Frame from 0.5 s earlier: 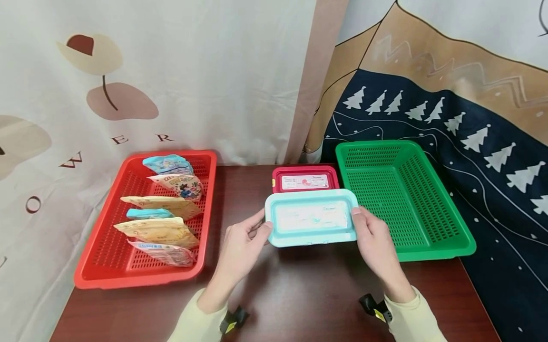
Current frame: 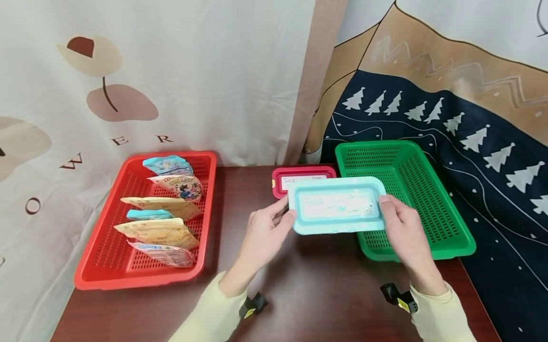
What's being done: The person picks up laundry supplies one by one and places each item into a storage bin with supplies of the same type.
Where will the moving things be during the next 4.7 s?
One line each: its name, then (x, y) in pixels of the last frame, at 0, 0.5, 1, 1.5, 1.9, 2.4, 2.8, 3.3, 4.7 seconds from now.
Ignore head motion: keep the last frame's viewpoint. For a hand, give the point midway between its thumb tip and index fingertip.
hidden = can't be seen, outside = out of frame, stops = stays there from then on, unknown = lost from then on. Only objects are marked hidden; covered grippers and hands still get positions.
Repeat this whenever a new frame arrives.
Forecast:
light blue laundry pod box: (337, 205) (371, 196) (400, 193) (420, 200) (411, 207) (404, 212) (400, 211) (401, 214) (404, 213)
left hand: (286, 203) (323, 194) (355, 189) (376, 196) (374, 204) (372, 206) (371, 206) (370, 205) (292, 186)
right hand: (373, 195) (408, 183) (436, 184) (447, 192) (440, 199) (432, 203) (423, 202) (423, 204) (367, 188)

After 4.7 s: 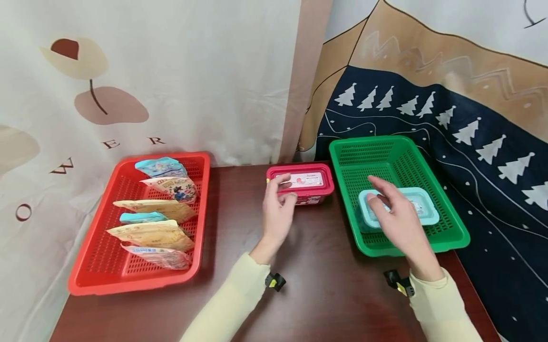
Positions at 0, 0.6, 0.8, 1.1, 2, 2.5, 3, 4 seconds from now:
left hand: (286, 184) (258, 185) (254, 186) (252, 184) (258, 179) (261, 181) stops
right hand: (361, 184) (312, 206) (307, 212) (313, 211) (321, 183) stops

